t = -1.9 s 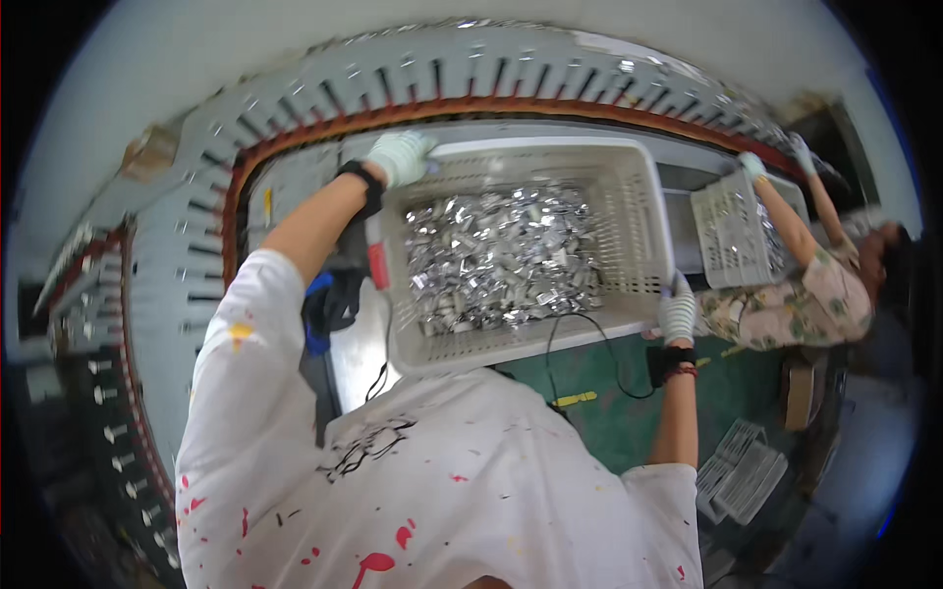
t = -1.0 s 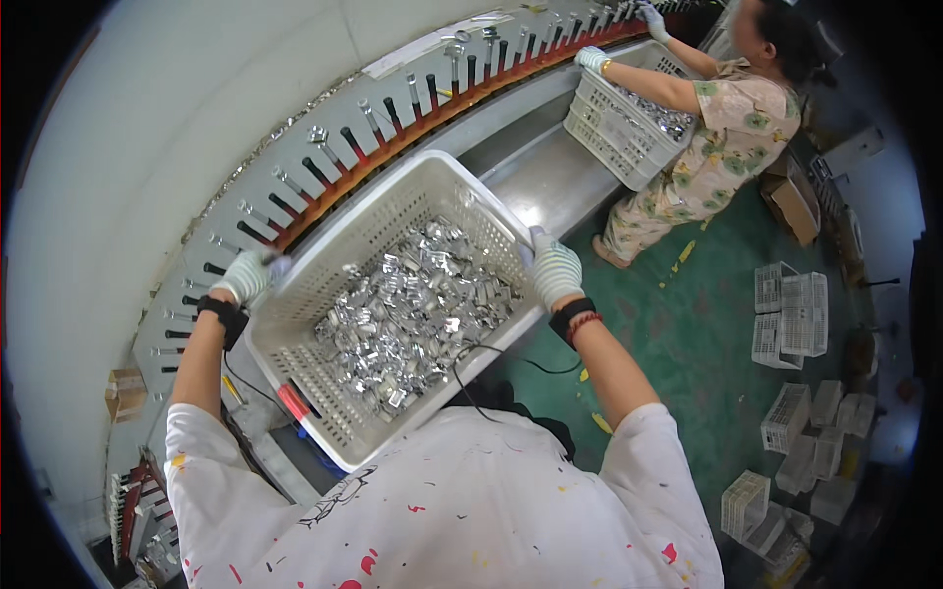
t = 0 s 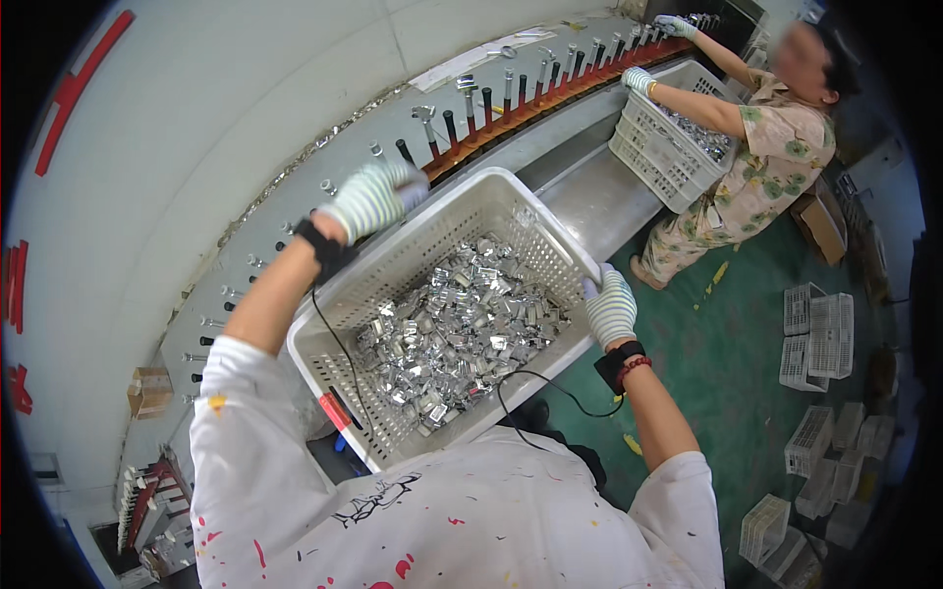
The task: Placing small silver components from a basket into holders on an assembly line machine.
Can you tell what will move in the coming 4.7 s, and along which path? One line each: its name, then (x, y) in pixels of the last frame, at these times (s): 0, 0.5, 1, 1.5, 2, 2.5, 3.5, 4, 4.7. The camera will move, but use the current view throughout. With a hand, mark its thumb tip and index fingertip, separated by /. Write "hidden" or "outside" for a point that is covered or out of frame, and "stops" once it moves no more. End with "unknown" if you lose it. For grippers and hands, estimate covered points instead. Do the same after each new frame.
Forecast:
white plastic basket of silver parts: (445, 317) (455, 315) (451, 319) (454, 314) (448, 316) (452, 312) (462, 303) (452, 312) (442, 330)
small silver component: (423, 113) (381, 141) hidden hidden hidden hidden hidden hidden hidden
small silver component: (467, 82) (467, 82) (324, 156) hidden hidden hidden hidden hidden hidden
small silver component: hidden hidden (472, 79) (472, 79) (472, 79) (344, 169) hidden hidden hidden
left hand: (417, 195)/(416, 186) (392, 154)/(380, 153) (348, 164)/(337, 149) (401, 241)/(386, 224) (369, 231)/(356, 226) (347, 163)/(349, 168) (442, 104)/(433, 106) (411, 233)/(408, 214) (316, 309)/(306, 297)
right hand: (586, 280)/(596, 266) (581, 282)/(597, 270) (592, 279)/(604, 274) (591, 276)/(602, 271) (588, 275)/(599, 268) (581, 275)/(591, 265) (578, 280)/(589, 272) (578, 274)/(590, 264) (583, 253)/(598, 244)

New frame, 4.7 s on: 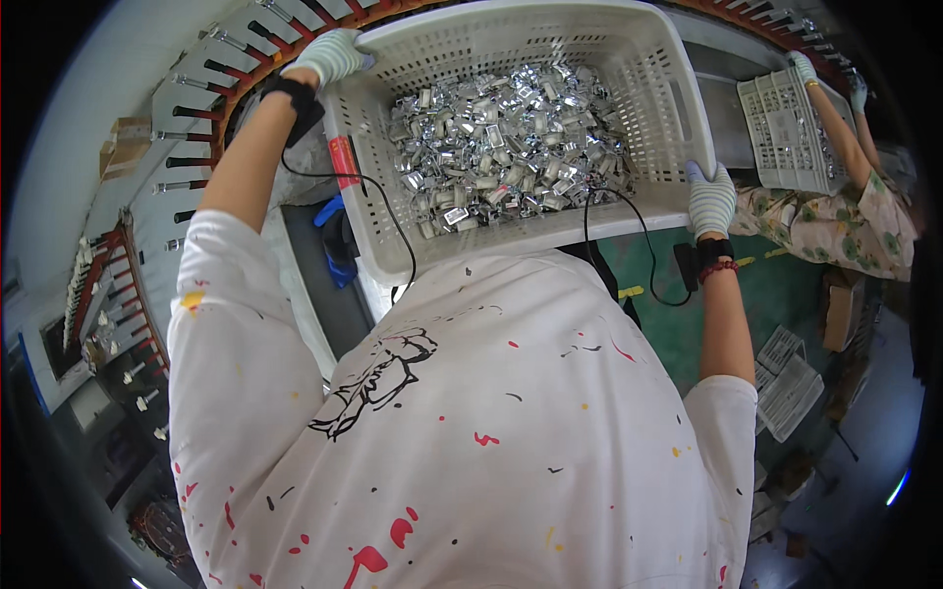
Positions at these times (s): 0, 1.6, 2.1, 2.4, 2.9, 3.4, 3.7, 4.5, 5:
white plastic basket of silver parts: (513, 140) (533, 122) (541, 123) (539, 122) (550, 120) (538, 125) (525, 116) stops
left hand: (374, 60)/(366, 45) (383, 22)/(370, 32) (379, 26)/(369, 33) (375, 27)/(364, 34) (394, 19)/(383, 26) (375, 26)/(365, 35) (378, 21)/(364, 30) (365, 19)/(354, 27) (367, 16)/(354, 24)
right hand: (689, 161)/(702, 165) outside outside outside outside/(741, 8) outside outside outside outside

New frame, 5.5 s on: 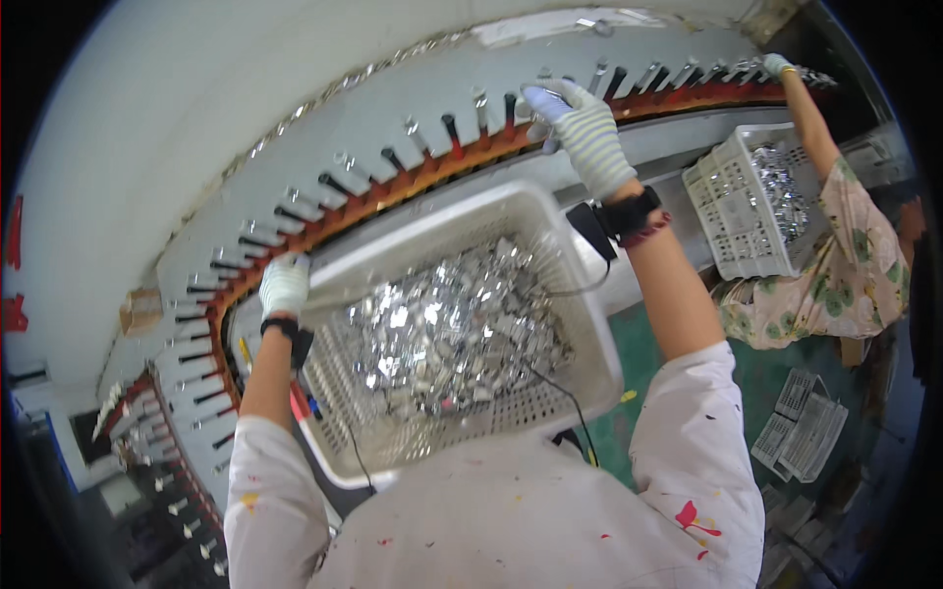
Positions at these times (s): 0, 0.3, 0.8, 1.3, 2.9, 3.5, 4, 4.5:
white plastic basket of silver parts: (457, 331) (442, 342) (430, 363) (426, 378) (441, 337) (520, 388) stops
small silver component: (542, 112) (461, 267) hidden hidden hidden hidden hidden hidden
small silver component: hidden hidden hidden hidden (512, 117) (441, 127) hidden hidden
left hand: (303, 255)/(299, 256) (301, 244)/(297, 244) (304, 240)/(298, 234) (308, 236)/(305, 232) (310, 236)/(306, 233) (421, 86)/(414, 95) (458, 322)/(449, 303) (575, 44)/(562, 35)
right hand: (530, 92)/(528, 94) (500, 216)/(455, 224) (476, 367)/(469, 343) (497, 462)/(503, 444) (441, 460)/(431, 444) (421, 475)/(410, 457) (452, 463)/(440, 446) (427, 481)/(421, 459)

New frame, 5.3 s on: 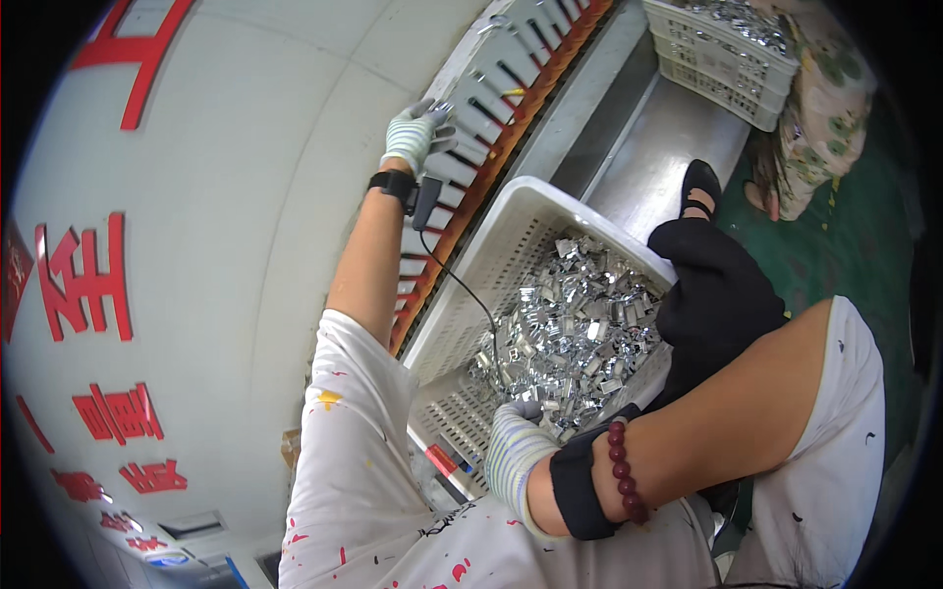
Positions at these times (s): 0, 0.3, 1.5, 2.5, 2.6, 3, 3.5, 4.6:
left hand: (442, 111)/(437, 100) (449, 126)/(445, 134) (487, 239)/(476, 247) (476, 87)/(463, 91) (466, 101)/(465, 108) (505, 208)/(501, 186) (490, 122)/(489, 108) (531, 247)/(531, 240)
right hand: (540, 483)/(532, 466) (545, 469)/(537, 451) (560, 443)/(545, 427) unknown

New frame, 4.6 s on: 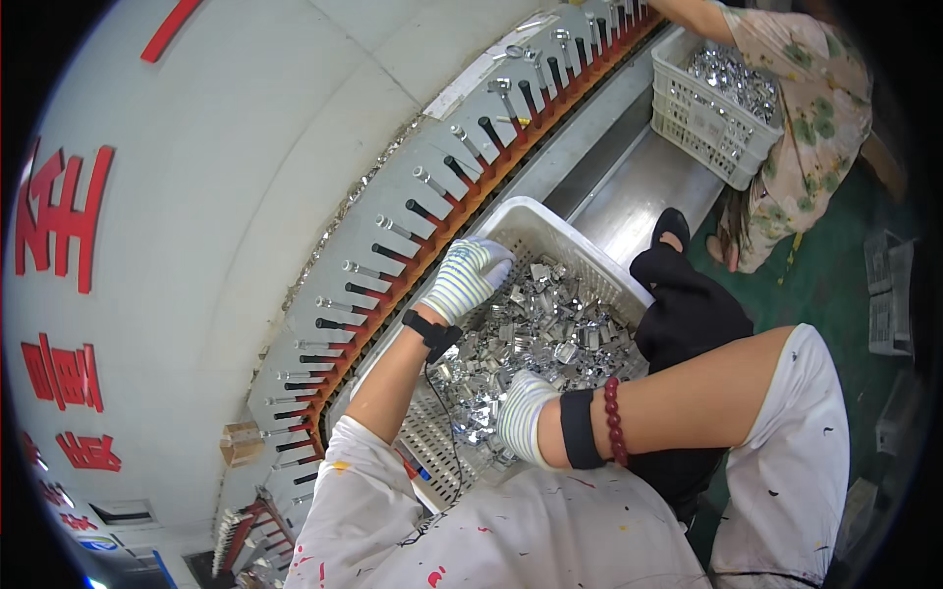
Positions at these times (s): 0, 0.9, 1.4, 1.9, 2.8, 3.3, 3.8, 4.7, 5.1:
small silver component: (498, 87) (498, 87) (428, 143) hidden hidden hidden hidden hidden hidden
small silver component: hidden hidden hidden hidden hidden hidden (558, 36) (558, 36) (470, 110)
left hand: (508, 267)/(508, 261) (442, 150)/(440, 154) (449, 151)/(430, 139) (498, 269)/(492, 249) (489, 230)/(482, 208) (453, 199)/(441, 202) (483, 155)/(476, 145) (531, 265)/(517, 250) (484, 121)/(475, 116)
right hand: (540, 442)/(529, 434) (509, 451)/(504, 444) (524, 433)/(521, 427) (526, 432)/(522, 429) (527, 438)/(516, 433) (518, 432)/(500, 426) (517, 439)/(499, 430) (517, 440)/(513, 436) (513, 436)/(507, 430)

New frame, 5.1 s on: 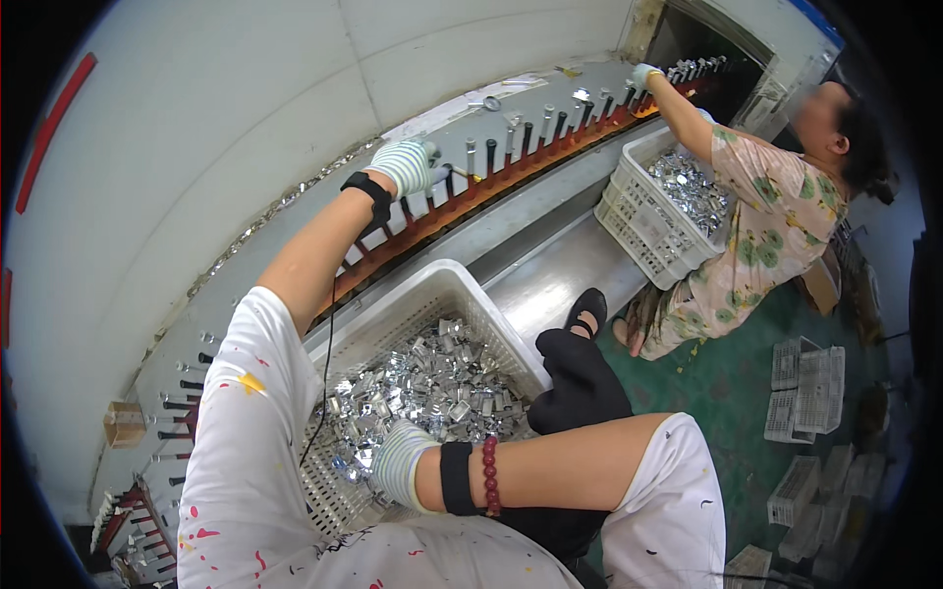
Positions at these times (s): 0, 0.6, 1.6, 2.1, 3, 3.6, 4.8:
white plastic basket of silver parts: (413, 395) (413, 395) (413, 395) (413, 395) (415, 411) (418, 422) (396, 434)
small silver component: hidden (542, 104) (542, 104) (422, 173) hidden hidden hidden
left hand: (443, 166)/(436, 158) (443, 274)/(441, 263) (462, 312)/(462, 291) (424, 182)/(413, 181) (285, 349)/(280, 358) (283, 366)/(284, 370) (267, 372)/(273, 377)
right hand: (401, 484)/(394, 477) (397, 487)/(397, 484) (410, 488)/(403, 482) (403, 484)/(392, 476) (428, 366)/(427, 359) (448, 136)/(472, 148) (444, 158)/(443, 159)

